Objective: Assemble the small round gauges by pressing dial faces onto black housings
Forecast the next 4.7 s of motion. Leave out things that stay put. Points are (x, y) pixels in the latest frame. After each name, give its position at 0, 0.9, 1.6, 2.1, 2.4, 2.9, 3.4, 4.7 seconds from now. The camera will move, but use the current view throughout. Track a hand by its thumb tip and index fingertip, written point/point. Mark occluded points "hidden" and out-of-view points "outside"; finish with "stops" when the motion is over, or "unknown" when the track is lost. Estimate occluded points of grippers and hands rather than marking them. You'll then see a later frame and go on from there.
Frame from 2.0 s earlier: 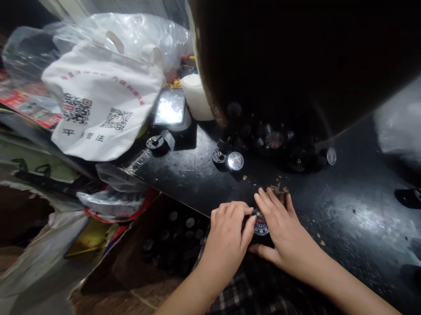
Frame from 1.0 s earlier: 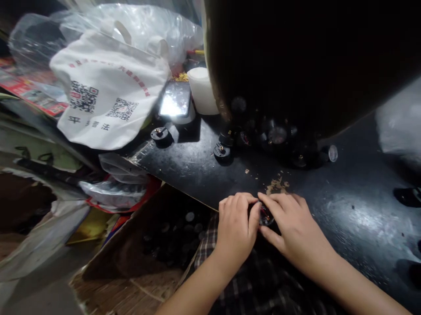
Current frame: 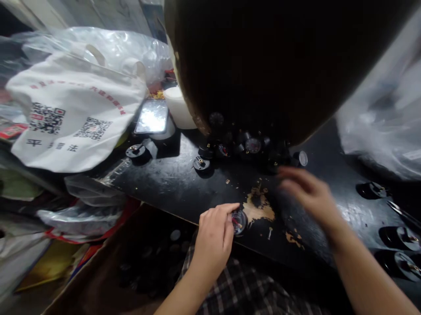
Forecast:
small round black gauge: (301, 158) (242, 226) (241, 222) (240, 225) (209, 253) hidden hidden hidden
small round black gauge: (202, 164) (202, 164) (202, 164) (202, 164) (202, 164) (209, 180) (250, 217) (238, 218)
left hand: (227, 217)/(238, 209) (231, 218)/(232, 213) (232, 220)/(233, 215) (233, 219)/(234, 215) (200, 254)/(207, 236) (220, 182)/(214, 168) (218, 218)/(223, 206) (230, 215)/(243, 209)
right hand: (282, 180)/(278, 168) (243, 234)/(234, 211) (235, 245)/(235, 199) (234, 244)/(236, 199) (250, 229)/(250, 191) (239, 224)/(237, 196) (247, 228)/(245, 204) (282, 178)/(288, 159)

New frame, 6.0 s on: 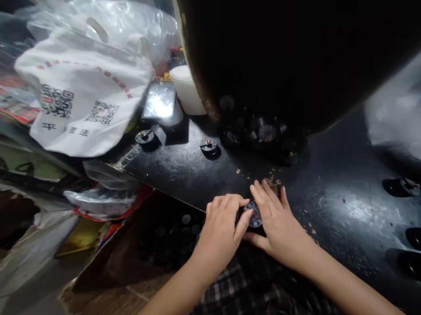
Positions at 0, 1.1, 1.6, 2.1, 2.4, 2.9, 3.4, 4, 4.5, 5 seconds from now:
small round black gauge: (289, 155) (286, 179) (259, 210) (255, 214) (255, 210) (253, 218) (254, 214) (239, 213) hidden hidden
small round black gauge: hidden hidden hidden hidden hidden hidden hidden (272, 190) (266, 207) (262, 209)
left hand: (248, 210)/(248, 204) (196, 224)/(200, 211) (252, 212)/(248, 204) (249, 201)/(249, 202) (245, 200)/(247, 200) (247, 202)/(248, 204) (247, 201)/(248, 204) (250, 210)/(246, 203) (235, 210)/(237, 201) (237, 210)/(239, 202)
right hand: (245, 230)/(250, 187) (278, 183)/(279, 174) (262, 216)/(257, 190) (256, 222)/(249, 196) (256, 219)/(251, 193) (248, 233)/(249, 187) (248, 232)/(247, 188) (275, 195)/(268, 174) (263, 217)/(258, 189) (262, 220)/(254, 195)

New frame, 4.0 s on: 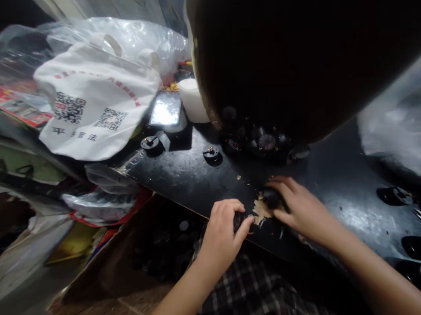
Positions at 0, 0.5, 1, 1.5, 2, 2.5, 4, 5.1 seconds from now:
small round black gauge: (272, 198) (266, 215) (262, 217) (253, 224) (253, 226) (206, 241) hidden hidden
small round black gauge: hidden (271, 185) (271, 185) (271, 185) (271, 185) (265, 189) (254, 222) hidden
small round black gauge: (211, 155) (211, 155) (211, 155) (211, 155) (211, 155) (211, 155) (211, 155) (262, 213)
left hand: (251, 218)/(246, 210) (236, 217)/(238, 208) (238, 218)/(240, 209) (248, 219)/(247, 214) (247, 218)/(246, 215) (200, 244)/(199, 233) (251, 209)/(251, 211) (234, 217)/(235, 197)
right hand: (275, 203)/(268, 182) (263, 225)/(258, 197) (262, 228)/(254, 202) (248, 239)/(247, 198) (247, 239)/(244, 197) (264, 196)/(269, 174) (248, 239)/(248, 194) (261, 220)/(259, 198)

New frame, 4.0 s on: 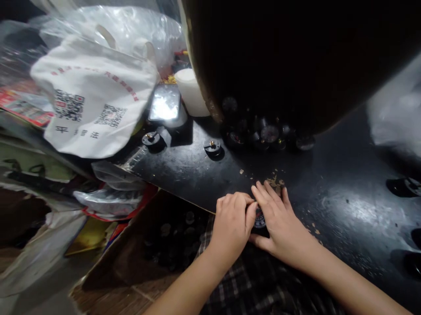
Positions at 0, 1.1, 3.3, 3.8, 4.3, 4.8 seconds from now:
small round black gauge: (212, 147) (266, 208) hidden hidden hidden hidden
left hand: (255, 204)/(256, 205) (238, 212)/(239, 192) unknown
right hand: (252, 233)/(252, 189) (266, 215)/(263, 193) (284, 95)/(288, 87) (269, 99)/(271, 93) (277, 100)/(275, 101) (281, 213)/(262, 196)

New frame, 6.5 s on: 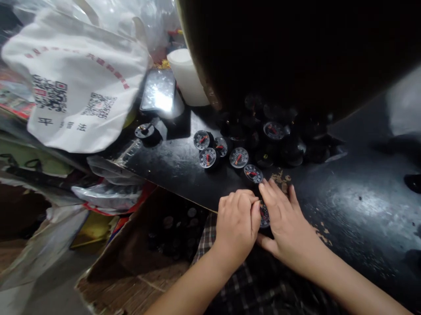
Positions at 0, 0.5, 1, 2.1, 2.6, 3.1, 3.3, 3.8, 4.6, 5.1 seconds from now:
small round black gauge: (253, 174) (253, 174) (260, 179) (262, 214) (261, 215) hidden hidden hidden hidden hidden
small round black gauge: hidden hidden hidden hidden hidden (274, 185) (269, 198) (264, 212) (262, 215) (260, 230)
left hand: (255, 204)/(257, 204) (255, 202)/(257, 203) (254, 214)/(267, 205) (253, 210)/(253, 204) (252, 209)/(253, 203) (189, 228)/(190, 217) (240, 215)/(246, 200) (251, 199)/(254, 200) (253, 201)/(255, 205) (251, 223)/(253, 217)
right hand: (257, 227)/(259, 187) (256, 228)/(258, 187) (264, 186)/(246, 168) (254, 232)/(253, 187) (254, 236)/(252, 188) (289, 193)/(280, 182) (271, 212)/(268, 200) (266, 221)/(259, 203) (254, 229)/(253, 187) (236, 167)/(240, 148)

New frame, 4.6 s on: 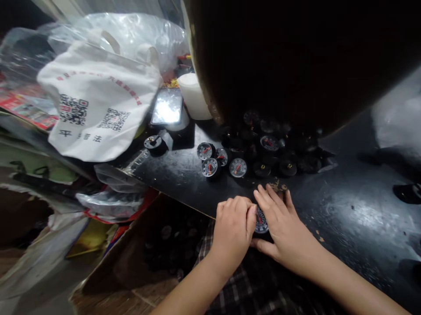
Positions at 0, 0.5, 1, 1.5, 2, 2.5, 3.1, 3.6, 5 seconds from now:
small round black gauge: (261, 220) (259, 235) hidden hidden hidden hidden hidden hidden hidden
small round black gauge: (238, 168) (237, 167) (261, 215) (259, 223) (262, 219) (256, 230) hidden hidden hidden
small round black gauge: (288, 168) (288, 168) (288, 168) (288, 168) (288, 168) (289, 187) (273, 207) (259, 218) (367, 174)
left hand: (252, 206)/(254, 211) (250, 228)/(252, 222) (240, 213)/(247, 208) (252, 208)/(255, 210) (253, 207)/(254, 210) (268, 225)/(259, 219) (244, 210)/(244, 196) (252, 216)/(251, 211) (226, 236)/(231, 222)
right hand: (253, 235)/(252, 193) (237, 174)/(240, 156) (264, 225)/(256, 201) (253, 236)/(257, 193) (251, 236)/(256, 192) (286, 188)/(283, 177) (268, 219)/(265, 193) (252, 236)/(255, 194) (368, 174)/(373, 169)

